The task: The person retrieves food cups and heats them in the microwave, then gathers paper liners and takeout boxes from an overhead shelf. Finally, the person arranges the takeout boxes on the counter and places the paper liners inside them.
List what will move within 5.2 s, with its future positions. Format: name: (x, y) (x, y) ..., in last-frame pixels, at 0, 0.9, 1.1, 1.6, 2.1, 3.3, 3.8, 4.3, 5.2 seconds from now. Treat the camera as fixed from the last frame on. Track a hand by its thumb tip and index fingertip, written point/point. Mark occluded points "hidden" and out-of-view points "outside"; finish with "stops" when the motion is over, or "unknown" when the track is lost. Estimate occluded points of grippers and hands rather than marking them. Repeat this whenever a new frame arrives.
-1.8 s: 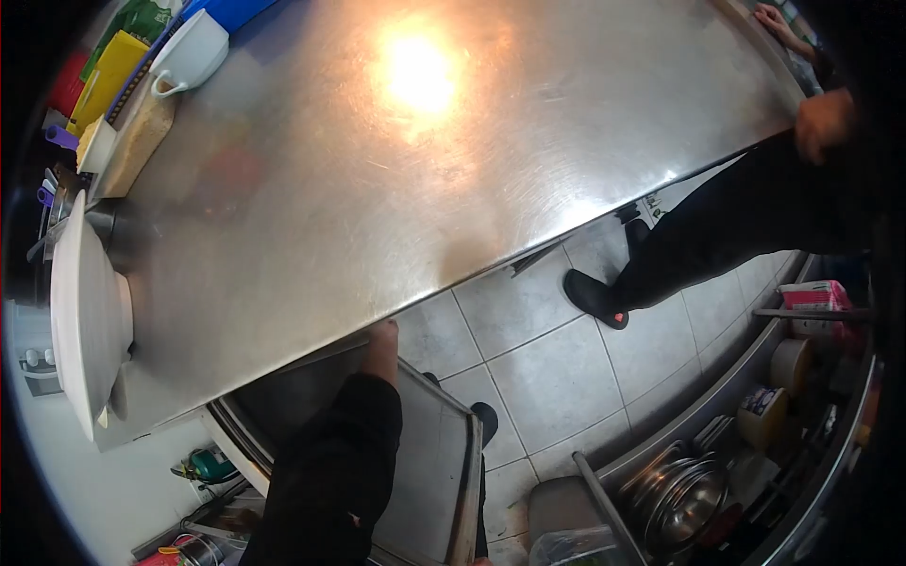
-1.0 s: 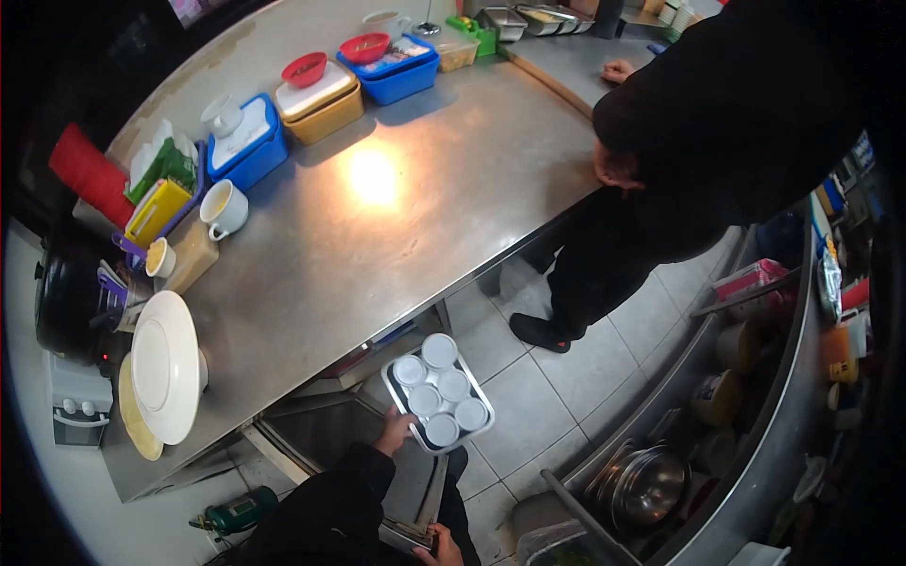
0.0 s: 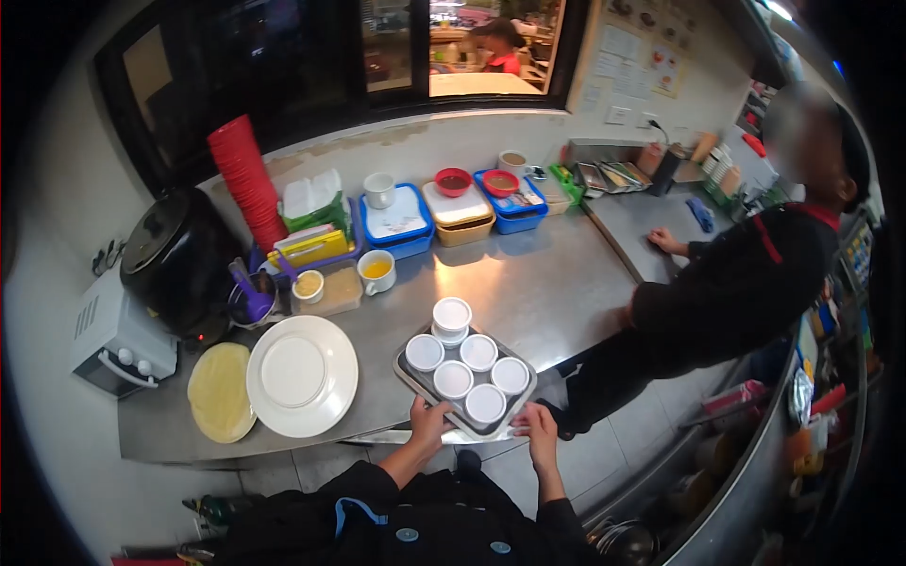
rectangular metal tray: (464, 376) (430, 331) stops
small white food cup: (452, 316) (371, 317) (347, 309) (385, 327) (413, 303) (376, 307) (376, 307) (386, 314) (296, 309)
small white food cup: (511, 375) (447, 296) (447, 296) (447, 296) (447, 296) hidden (418, 303) (416, 305) (409, 306)
small white food cup: (486, 405) (459, 318) (459, 318) (459, 318) (459, 318) (459, 318) (459, 318) (459, 318) hidden
small white food cup: (453, 379) (440, 346) (437, 340) stops
small white food cup: (425, 352) (404, 360) stops
small white food cup: (478, 352) (413, 305) (413, 305) (413, 305) (413, 305) (413, 305) hidden hidden hidden
small white food cup: (450, 335) hidden hidden (380, 328) stops
stack of white cup lids: hidden hidden hidden hidden hidden (456, 292) (461, 306) (507, 311) (515, 323)
left hand: (451, 407)/(442, 393) (408, 392)/(403, 376) (368, 352)/(345, 316) (408, 357)/(395, 316) (426, 326)/(404, 293) (447, 322)/(420, 270) (423, 330)/(410, 281) (395, 325)/(382, 292) (309, 332)/(282, 296)
right hand: (532, 410)/(524, 406) (376, 333)/(365, 299) (354, 329)/(355, 294) (386, 342)/(402, 313) (465, 346)/(461, 310) (460, 310)/(451, 275) (465, 320)/(461, 288) (503, 327)/(503, 292) (417, 324)/(405, 287)

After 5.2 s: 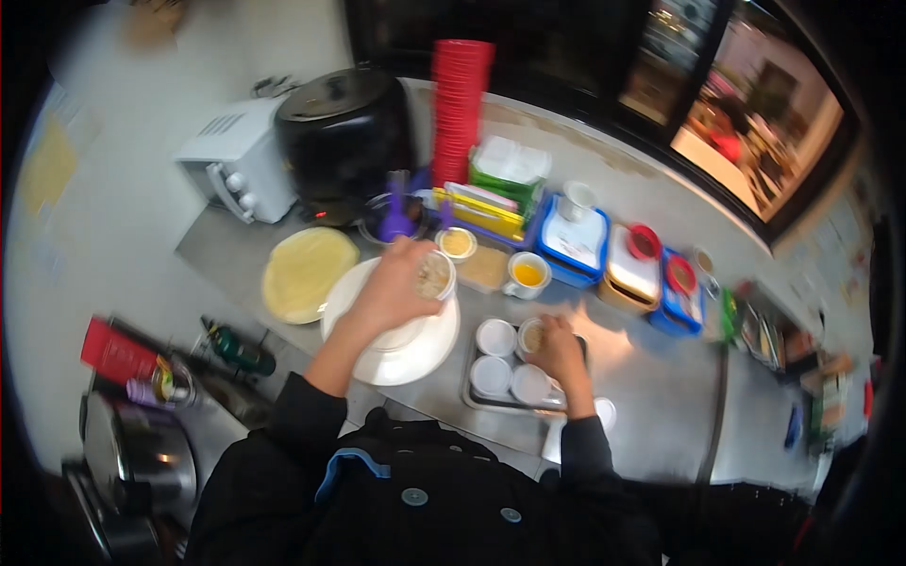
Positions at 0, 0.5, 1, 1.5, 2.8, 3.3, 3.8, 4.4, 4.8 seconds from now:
small white food cup: (433, 275) (259, 244) stops
small white food cup: (534, 337) (357, 225) (215, 233) (213, 209) (203, 245) (201, 242) stops
white microwave door: (210, 187) (210, 187) (211, 185) (184, 212) (157, 220) stops
tied white plastic bag of food: hidden hidden hidden (208, 168) (236, 177) (237, 182) (215, 180) (197, 193) (167, 230)
left hand: (430, 305)/(428, 251) (264, 248)/(251, 231) (243, 198)/(235, 200) (176, 255)/(172, 252) (206, 250)/(196, 233) (202, 213)/(195, 209) (188, 204)/(219, 193) (187, 175)/(217, 177) (161, 229)/(183, 226)
right hand: (528, 358)/(543, 317) (350, 248)/(361, 191) (211, 246)/(215, 218) (210, 221)/(214, 198) (240, 154)/(251, 146) (239, 163)/(247, 156) (209, 160)/(214, 158) (186, 159)/(188, 161) (155, 204)/(158, 203)

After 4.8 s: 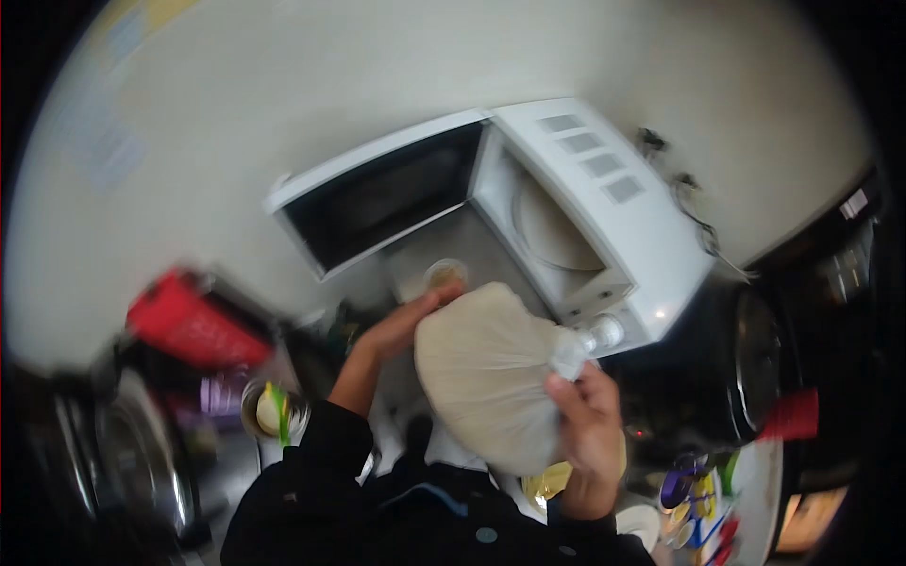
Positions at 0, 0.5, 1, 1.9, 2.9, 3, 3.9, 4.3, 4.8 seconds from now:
small white food cup: hidden hidden hidden hidden outside outside outside outside (622, 525)
tied white plastic bag of food: (493, 376) (354, 522) (294, 490) hidden hidden hidden hidden hidden hidden
left hand: (430, 286)/(460, 287) (327, 531)/(339, 513) (292, 520)/(273, 515) (549, 215)/(553, 187) outside outside outside outside (607, 541)/(638, 520)
right hand: (548, 380)/(540, 360) (342, 536)/(335, 519) (361, 466)/(350, 450) (553, 213)/(568, 206) outside outside outside outside outside

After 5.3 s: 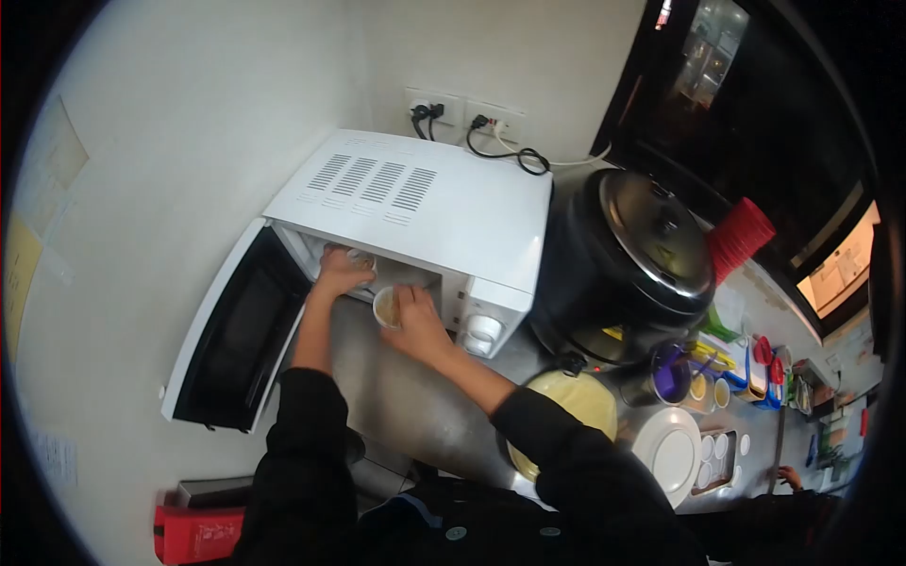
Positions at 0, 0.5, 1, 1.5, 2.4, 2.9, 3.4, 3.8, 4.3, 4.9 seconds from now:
small white food cup: (702, 476) (702, 476) (702, 476) (702, 476) (706, 482) (743, 477) (408, 370) (378, 270) (366, 258) hidden
small white food cup: (720, 448) (720, 448) (720, 448) (720, 448) (720, 448) (727, 455) (555, 424) (397, 274) (399, 264) hidden
white microwave door: (238, 333) (238, 333) (238, 333) (238, 333) (238, 333) (238, 333) (238, 333) (238, 333) (245, 327) (362, 296)
left hand: (373, 279)/(357, 248) (382, 320)/(374, 299) (704, 493)/(720, 473) (705, 462)/(719, 444) (706, 479)/(717, 476) (729, 491)/(753, 466) (416, 392)/(404, 352) (388, 280)/(373, 247) (192, 326)/(175, 318) (450, 343)/(437, 328)
right hand: (390, 330)/(397, 287) (420, 382)/(414, 363) (705, 478)/(721, 462) (721, 474)/(740, 453) (737, 471)/(754, 451) (722, 462)/(728, 443) (557, 450)/(552, 390) (386, 280)/(402, 259) (389, 359)/(387, 322) (576, 494)/(581, 471)

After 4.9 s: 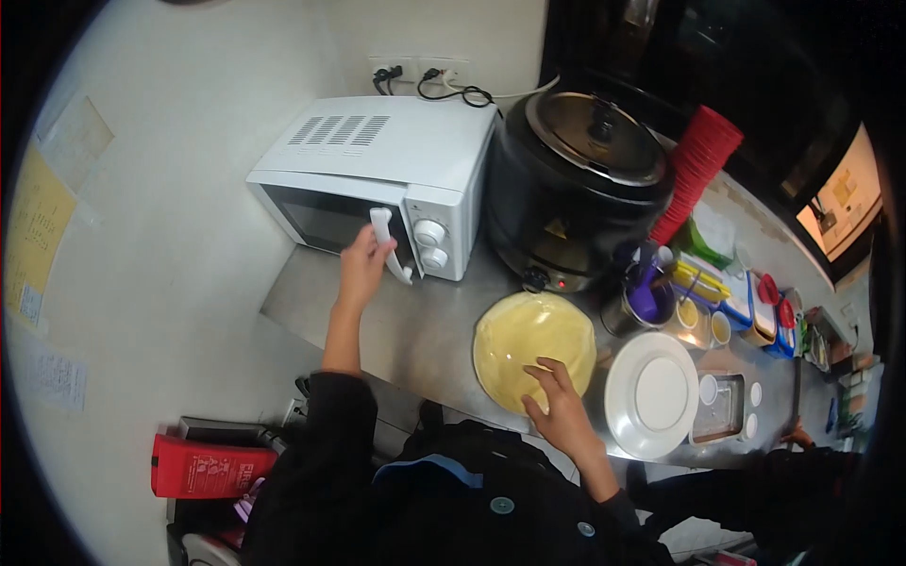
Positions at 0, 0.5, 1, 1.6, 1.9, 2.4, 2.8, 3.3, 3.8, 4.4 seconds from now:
small white food cup: (708, 389) (708, 389) (708, 389) (708, 389) (708, 389) (724, 393) (725, 401) stops
stack of white cup lids: (750, 426) (750, 426) (750, 426) (750, 426) (750, 426) (751, 423) (755, 394) outside outside hidden
left hand: (391, 244)/(382, 233) (422, 245)/(440, 258) (445, 257)/(422, 255) (609, 385)/(603, 358) (711, 411)/(720, 393) (738, 392)/(742, 373) (726, 474)/(726, 457) (665, 564)/(673, 554) outside outside
right hand: (525, 402)/(527, 372) (628, 456)/(636, 435) (622, 441)/(632, 418) (688, 456)/(699, 447) (710, 460)/(714, 456) (743, 432)/(756, 412) (746, 405)/(760, 389) outside outside outside

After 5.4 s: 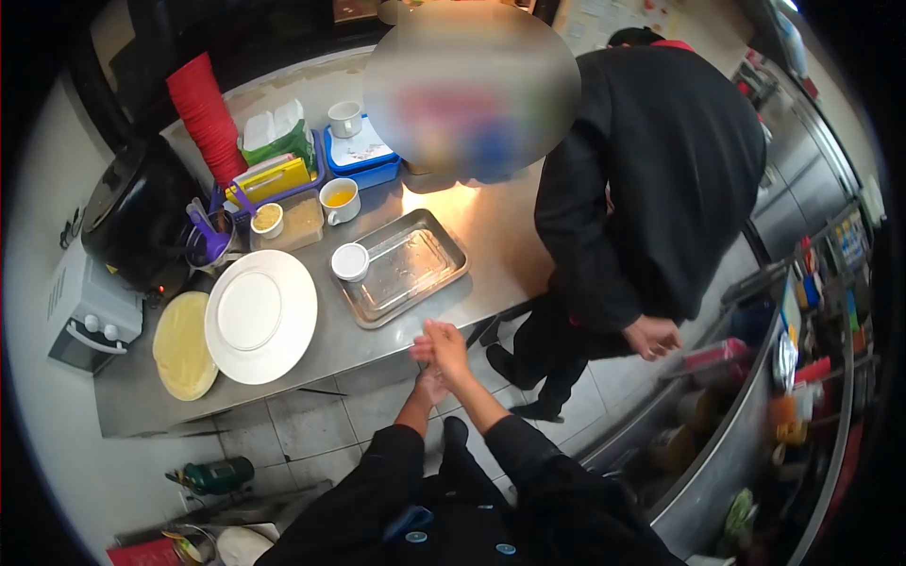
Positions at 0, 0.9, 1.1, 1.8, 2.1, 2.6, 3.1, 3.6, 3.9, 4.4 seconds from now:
stainless steel fridge door: (333, 385) (368, 449) (346, 458) (315, 447) (312, 453) (311, 443) (320, 447) (375, 433) (389, 414) hidden
rectangular metal tray: (402, 267) (467, 420) (440, 422) hidden hidden hidden hidden hidden hidden hidden
small white food cup: (350, 262) (425, 432) (416, 441) hidden hidden hidden hidden hidden hidden hidden
black tray of lettuce: hidden hidden hidden hidden hidden hidden (400, 397) (438, 321) (421, 229) (350, 229)
left hand: (441, 359)/(453, 359) (387, 486)/(405, 491) (338, 496)/(348, 494) (313, 500)/(280, 491) (309, 498)/(281, 489) (307, 493)/(284, 487) (336, 520)/(319, 504) (439, 489)/(438, 489) (355, 476)/(352, 465) (230, 468)/(231, 443)
right hand: (428, 324)/(427, 329) (502, 436)/(505, 429) (467, 436)/(470, 432) (381, 357)/(385, 354) (417, 370)/(420, 369) (421, 356)/(423, 356) (415, 428)/(421, 432) (466, 370)/(475, 379) (420, 260)/(425, 272) (331, 213)/(332, 208)

